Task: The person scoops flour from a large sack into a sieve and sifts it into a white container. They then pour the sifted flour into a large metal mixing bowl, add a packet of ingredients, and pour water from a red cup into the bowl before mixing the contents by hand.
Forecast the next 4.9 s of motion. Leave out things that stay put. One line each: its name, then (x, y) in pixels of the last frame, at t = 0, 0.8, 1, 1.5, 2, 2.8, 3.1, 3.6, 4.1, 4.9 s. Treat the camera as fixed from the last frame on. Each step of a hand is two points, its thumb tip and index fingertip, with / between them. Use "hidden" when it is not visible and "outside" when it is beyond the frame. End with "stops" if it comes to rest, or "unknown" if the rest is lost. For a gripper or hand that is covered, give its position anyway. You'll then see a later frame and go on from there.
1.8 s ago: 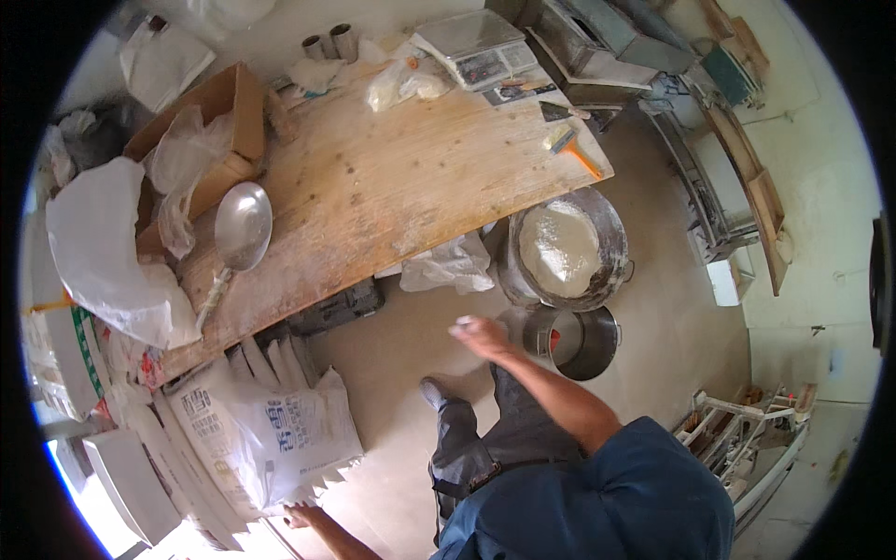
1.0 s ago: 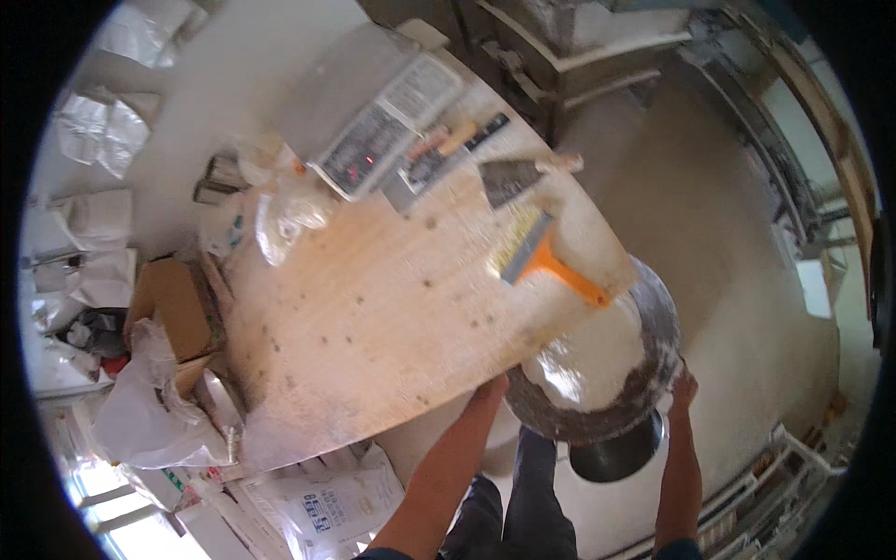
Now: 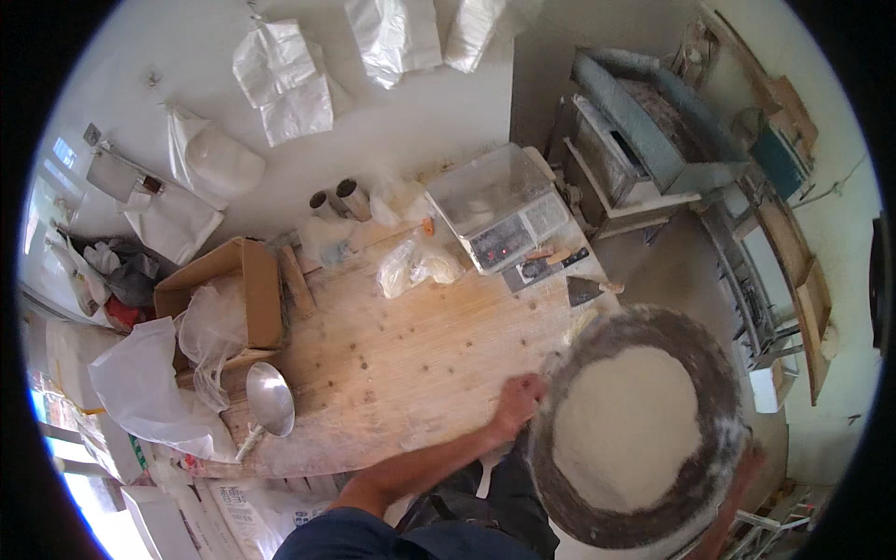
white flour sack with blue print: (284, 517) (284, 517) (284, 517) (284, 517) (284, 517) (284, 517) (284, 517) (284, 517) (284, 517) (315, 531)
large two-handled metal basin of flour: (634, 427) (481, 189) (481, 188) (478, 193) stops
metal scoop with wrapped handle: (269, 402) (269, 402) (269, 402) (269, 402) (269, 402) (269, 402) (272, 401) (291, 417) (328, 537) (341, 523)
left hand: (539, 381)/(542, 395) (360, 190)/(368, 199) (361, 194)/(367, 203) (410, 254)/(413, 247) (406, 232)/(412, 237) (293, 426)/(308, 421) (288, 419)/(300, 414) (314, 440)/(314, 436) (343, 518)/(344, 515) (284, 546)/(277, 548)
right hand: (751, 440)/(747, 453) (599, 153)/(600, 159) (599, 161)/(602, 166) (591, 222)/(596, 220) (598, 217)/(602, 217) (510, 376)/(513, 391) (474, 407)/(484, 419) (453, 435)/(462, 440) (333, 506)/(308, 479) (413, 547)/(419, 543)

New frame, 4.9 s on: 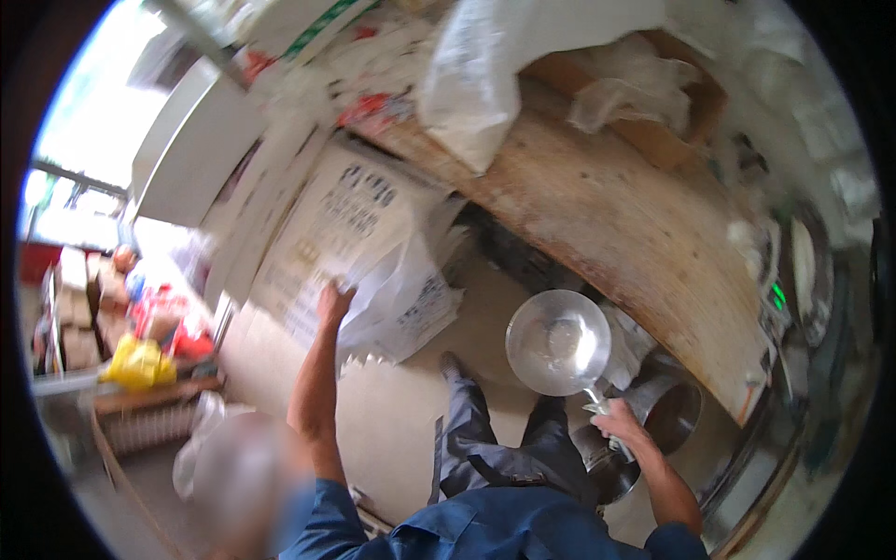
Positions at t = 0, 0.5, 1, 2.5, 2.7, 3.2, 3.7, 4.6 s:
white flour sack with blue print: (395, 301) (430, 303) (455, 306) (454, 317) (451, 323) (459, 347) (489, 324) (503, 314)
metal scoop with wrapped handle: (560, 344) (607, 365) (786, 362) (817, 284) (831, 297) (826, 301) (828, 294) (692, 333)
left hand: (355, 290)/(334, 282) (339, 290)/(344, 290) (408, 298)/(404, 305) (415, 334)/(401, 334) (410, 335)/(403, 339) (410, 348)/(404, 351) (423, 330)/(432, 323) (459, 343)/(456, 356)
right hand: (594, 420)/(598, 421) (576, 441)/(578, 444) (732, 425)/(726, 429) (814, 320)/(812, 325) (823, 327)/(819, 329) (819, 332)/(813, 331) (812, 318)/(809, 324) (703, 428)/(692, 413)

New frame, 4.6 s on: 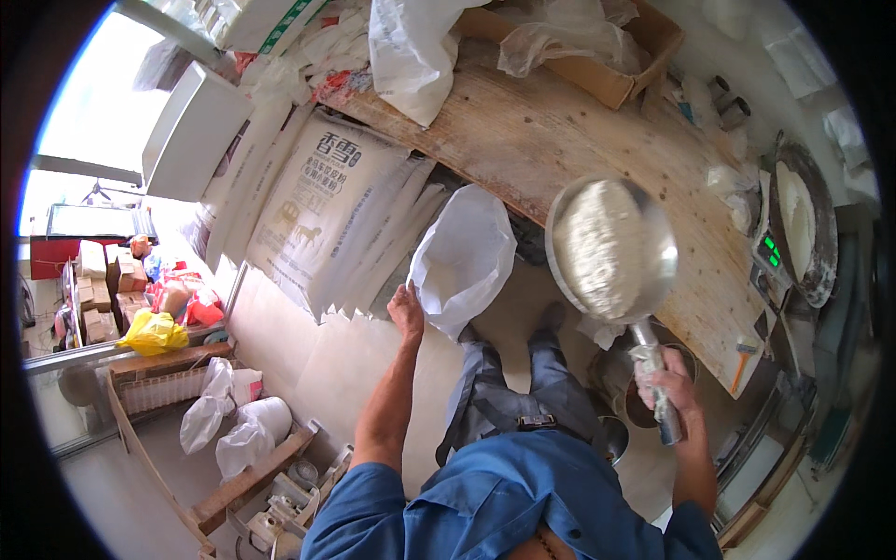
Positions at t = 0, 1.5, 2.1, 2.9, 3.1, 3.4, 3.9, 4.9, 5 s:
white flour sack with blue print: (463, 260) (477, 269) (477, 271) (478, 270) (477, 272) (476, 272) (473, 273) (432, 282) (428, 280)
metal scoop with wrapped handle: (613, 253) (728, 233) (814, 250) (832, 268) (833, 266) (830, 259) (827, 265) (446, 266) (448, 266)
left hand: (409, 282)/(410, 295) (408, 282)/(407, 285) (402, 283)/(401, 290) (408, 294)/(408, 295) (407, 297)/(405, 299) (403, 297)/(405, 300) (402, 297)/(402, 298) (398, 307)/(407, 315) (397, 308)/(406, 316)
right hand: (649, 376)/(639, 358) (719, 346)/(714, 329) (805, 273)/(802, 276) (828, 294)/(824, 298) (827, 291)/(824, 296) (819, 285)/(817, 284) (807, 314)/(800, 309) (491, 338)/(498, 319) (492, 341)/(500, 316)

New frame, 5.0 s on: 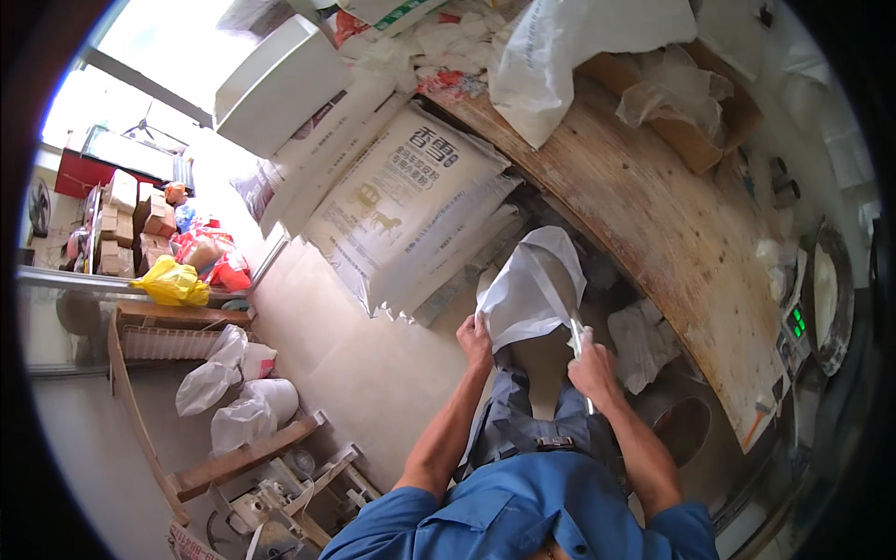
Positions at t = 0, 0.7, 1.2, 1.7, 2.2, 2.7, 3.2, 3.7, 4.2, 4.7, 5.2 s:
white flour sack with blue print: (529, 290) (487, 239) (422, 306) (433, 284) (597, 352) stops
large two-handled metal basin of flour: (829, 300) (829, 300) (829, 300) (829, 300) (829, 300) (827, 315) (825, 339) (747, 456) (694, 460) (704, 441) (706, 447)
metal scoop with wrapped handle: (550, 280) (686, 319) (696, 348) (735, 346) (864, 373) (859, 383) (848, 402) (753, 533) (711, 518) (720, 482) (699, 443)
left hand: (478, 312)/(484, 322) (391, 190)/(394, 192) (330, 283)/(327, 287) (364, 237)/(349, 247) (676, 246)/(669, 235) (816, 212)/(812, 215) (819, 241)/(816, 242) (781, 398)/(776, 391) (697, 392)/(691, 389) (702, 367)/(697, 367) (678, 379)/(675, 366)
right hand: (581, 359)/(589, 336) (652, 436)/(664, 407) (657, 428)/(655, 414) (689, 418)/(686, 409) (834, 406)/(831, 407) (840, 386)/(837, 384) (823, 401)/(819, 401) (698, 539)/(688, 546) (666, 516)/(661, 513) (680, 486)/(676, 486) (663, 461)/(663, 464)

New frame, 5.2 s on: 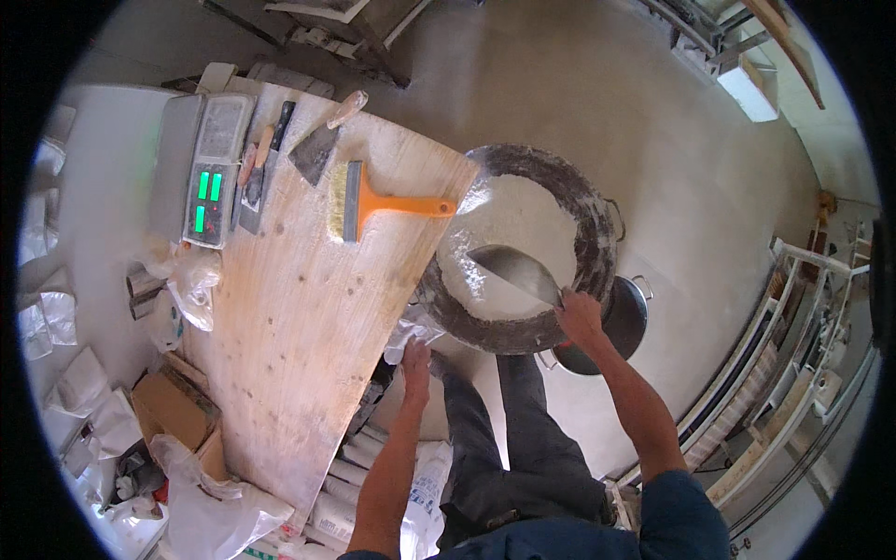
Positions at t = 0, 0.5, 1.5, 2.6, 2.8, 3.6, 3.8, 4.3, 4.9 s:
metal scoop with wrapped handle: (515, 274) (519, 227) (527, 302) (265, 305) stops
small blue packet: hidden hidden hidden (181, 324) (184, 324) (279, 418) (292, 449) (379, 411) (528, 373)
left hand: (424, 348)/(413, 337) (420, 420)/(421, 411) (384, 468)/(385, 455) (189, 332)/(182, 327) (191, 329)/(184, 329) (286, 439)/(277, 436) (321, 451)/(300, 438) (342, 414)/(373, 392) (488, 440)/(478, 392)
right hand: (558, 309)/(565, 299) (568, 239)/(571, 234) (580, 332)/(587, 321) (349, 390)/(355, 371) (336, 411)/(343, 406) (271, 418)/(284, 414) (301, 458)/(303, 447) (403, 448)/(410, 421) (570, 313)/(544, 320)

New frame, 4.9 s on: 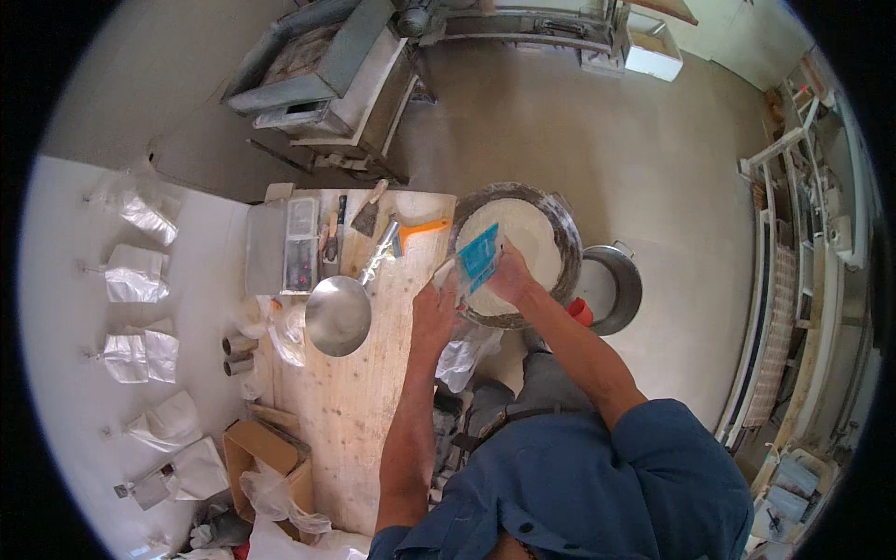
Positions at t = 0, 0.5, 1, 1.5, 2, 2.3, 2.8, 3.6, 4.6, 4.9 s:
small blue packet: (477, 259) (488, 257) (479, 261) (468, 266) (464, 272) (461, 276) (450, 271) (323, 390) hidden hidden
left hand: (453, 275)/(451, 270) (465, 269)/(461, 264) (462, 280)/(460, 276) (450, 282)/(452, 279) (446, 292)/(450, 287) (441, 298)/(446, 292) (434, 295)/(455, 285) (332, 402)/(329, 397) (358, 399)/(367, 398) (444, 378)/(447, 376)
right hand: (497, 232)/(480, 236) (505, 239)/(495, 241) (504, 246)/(496, 253) (501, 248)/(492, 258) (496, 250)/(489, 260) (495, 253)/(487, 262) (496, 236)/(498, 251) (545, 242)/(553, 244) (533, 274)/(529, 252) (610, 285)/(611, 286)

